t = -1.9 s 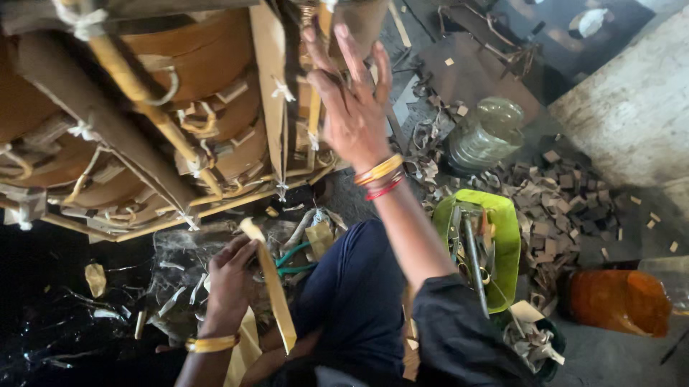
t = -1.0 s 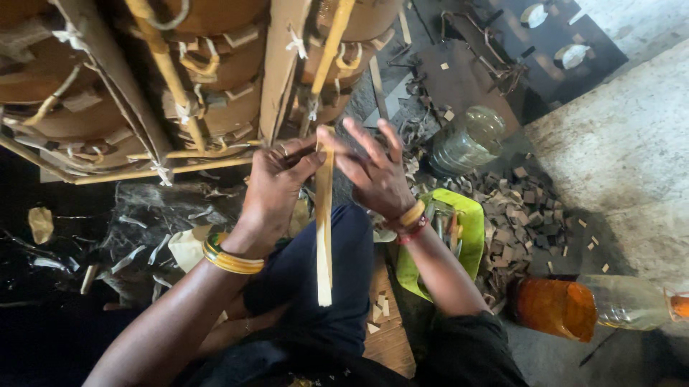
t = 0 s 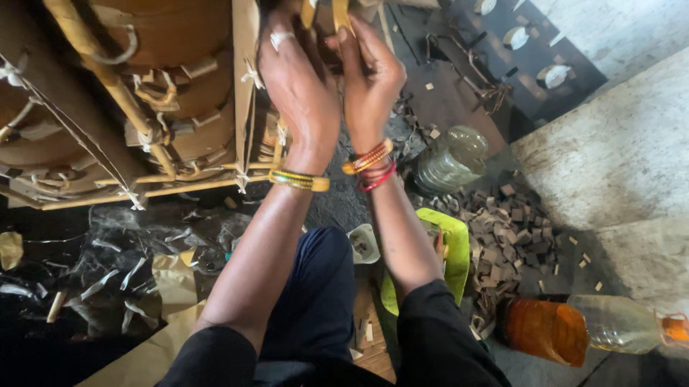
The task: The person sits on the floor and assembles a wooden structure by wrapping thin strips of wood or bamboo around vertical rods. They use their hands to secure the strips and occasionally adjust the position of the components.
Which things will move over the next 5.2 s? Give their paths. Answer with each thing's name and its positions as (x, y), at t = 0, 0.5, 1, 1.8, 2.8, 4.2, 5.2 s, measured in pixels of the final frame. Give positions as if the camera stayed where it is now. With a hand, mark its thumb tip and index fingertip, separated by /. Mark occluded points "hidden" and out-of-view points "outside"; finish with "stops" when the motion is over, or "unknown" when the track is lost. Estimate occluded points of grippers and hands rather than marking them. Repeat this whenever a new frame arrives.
thin tan paper strip: (341, 15) (310, 16) (340, 90) (335, 109) (330, 49) (240, 64) outside
left hand: (279, 26)/(303, 18) (302, 41)/(297, 14) (299, 58)/(298, 11) (266, 28)/(301, 18) (302, 52)/(297, 21) (289, 58)/(279, 42) (299, 52)/(272, 16)
right hand: (347, 38)/(351, 16) (319, 38)/(315, 21) (330, 46)/(319, 35) (318, 53)/(304, 31) (337, 68)/(332, 55) (295, 20)/(304, 15) (293, 26)/(300, 12)

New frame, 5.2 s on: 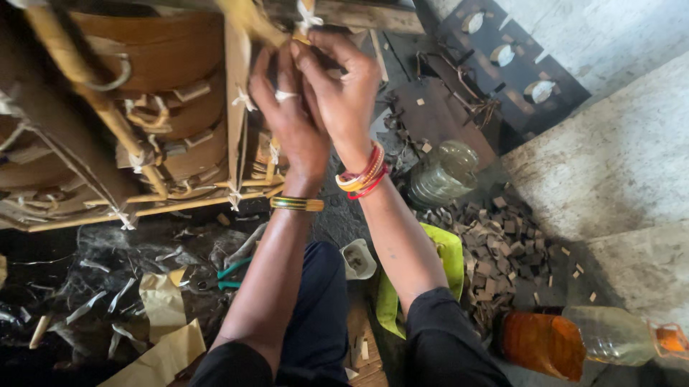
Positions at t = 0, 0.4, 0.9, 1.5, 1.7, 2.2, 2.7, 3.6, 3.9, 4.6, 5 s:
thin tan paper strip: (250, 19) (276, 30) (284, 31) (297, 38) (298, 40) (298, 45) (310, 45) (338, 65) (347, 76) (289, 112) (275, 23)
left hand: (305, 75)/(280, 41) (304, 83)/(263, 53) (312, 77)/(282, 48) (293, 58)/(286, 43) (300, 53)/(291, 47) (301, 61)/(280, 36) (306, 61)/(292, 39) (310, 63)/(297, 39) (314, 67)/(302, 43) (302, 69)/(298, 65) (297, 57)/(305, 60)
right hand: (300, 50)/(308, 38) (300, 52)/(310, 38) (302, 54)/(309, 38) (320, 65)/(321, 32) (315, 61)/(319, 33) (313, 60)/(321, 37) (317, 64)/(326, 44) (341, 89)/(362, 82) (361, 95)/(376, 98) (295, 133)/(296, 135) (309, 54)/(325, 36)

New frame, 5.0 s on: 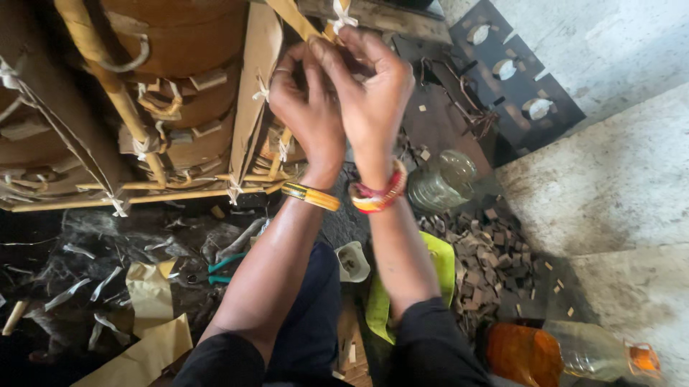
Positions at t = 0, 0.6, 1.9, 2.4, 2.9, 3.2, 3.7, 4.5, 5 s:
thin tan paper strip: (292, 16) (297, 16) outside outside outside outside (258, 32) (311, 60) (343, 75)
left hand: (312, 53)/(318, 56) (326, 82)/(314, 43) (220, 48)/(208, 16) (243, 47)/(224, 10) (224, 36)/outside (231, 53)/outside (303, 53)/(276, 40) (274, 76)/(261, 28) (295, 68)/(284, 51)
right hand: (326, 51)/(343, 34) (332, 51)/(340, 42) (266, 19)/outside (265, 19)/(268, 1) (265, 19)/(269, 2) (275, 23)/(279, 8) (229, 27)/(232, 11) (314, 81)/(333, 63) (360, 89)/(355, 92)

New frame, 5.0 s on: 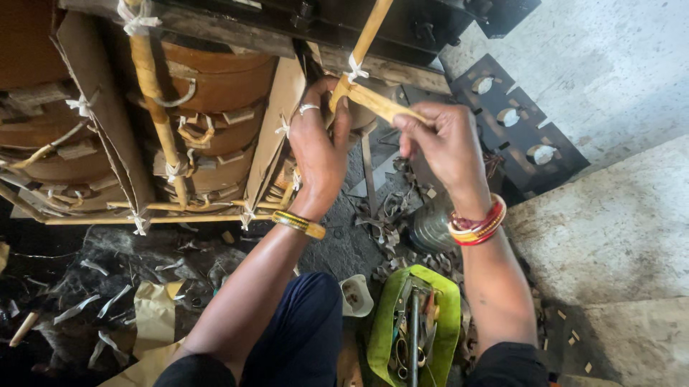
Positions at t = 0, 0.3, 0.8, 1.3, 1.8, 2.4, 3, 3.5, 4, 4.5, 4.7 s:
thin tan paper strip: (382, 105) (366, 110) (319, 104) (305, 70) (312, 78) (321, 96) (308, 81) (319, 79) (332, 87) (343, 95) (347, 94)
left hand: (342, 99)/(333, 84) (340, 103)/(331, 91) (326, 97)/(324, 95) (317, 89)/(321, 94) (327, 118)/(322, 85) (312, 123)/(324, 86) (330, 143)/(324, 84) (329, 135)/(336, 79) (327, 134)/(321, 76) (344, 111)/(343, 85) (339, 119)/(344, 82)
right hand: (395, 118)/(391, 121) (356, 109)/(358, 126) (317, 145)/(326, 138) (329, 82)/(341, 82) (340, 92)/(340, 79) (341, 106)/(344, 77) (339, 97)/(351, 75) (346, 96)/(353, 83) (339, 101)/(353, 85) (350, 107)/(361, 93) (356, 103)/(363, 94)

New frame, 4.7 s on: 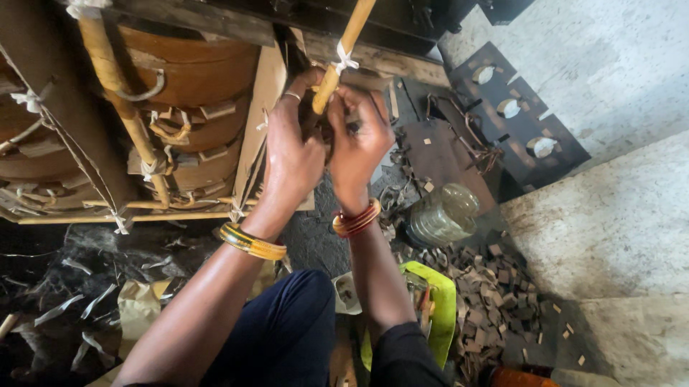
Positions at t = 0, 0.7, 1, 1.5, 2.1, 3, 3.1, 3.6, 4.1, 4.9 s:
thin tan paper strip: (324, 91) (322, 89) (318, 96) (324, 92) (321, 93) (349, 103) (350, 99) (347, 103) (345, 107) (335, 101)
left hand: (314, 118)/(320, 78) (303, 140)/(300, 77) (315, 120)/(322, 85) (313, 122)/(314, 80) (308, 129)/(317, 87) (315, 103)/(313, 80) (314, 105)/(316, 86) (319, 103)/(316, 91) (316, 107)/(308, 90) (311, 107)/(301, 91)
right hand: (335, 101)/(341, 92) (334, 100)/(347, 85) (325, 105)/(340, 86) (330, 102)/(343, 94) (320, 103)/(327, 97) (366, 109)/(360, 113) (373, 112)/(368, 108) (367, 119)/(365, 119) (365, 129)/(372, 134) (347, 119)/(347, 115)

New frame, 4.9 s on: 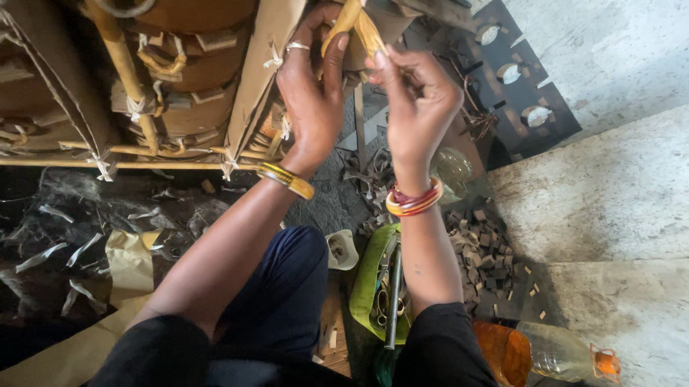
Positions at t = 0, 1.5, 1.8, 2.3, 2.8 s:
thin tan paper strip: (368, 33) (333, 7) (342, 30) (330, 35) (333, 34)
left hand: (338, 39)/(327, 17) (339, 64)/(331, 18) (334, 66)/(330, 28) (322, 62)/(317, 34) (319, 73)/(325, 21)
right hand: (382, 56)/(382, 51) (347, 17)/(363, 11) (358, 36)/(361, 16) (360, 48)/(362, 28) (344, 43)/(357, 26)

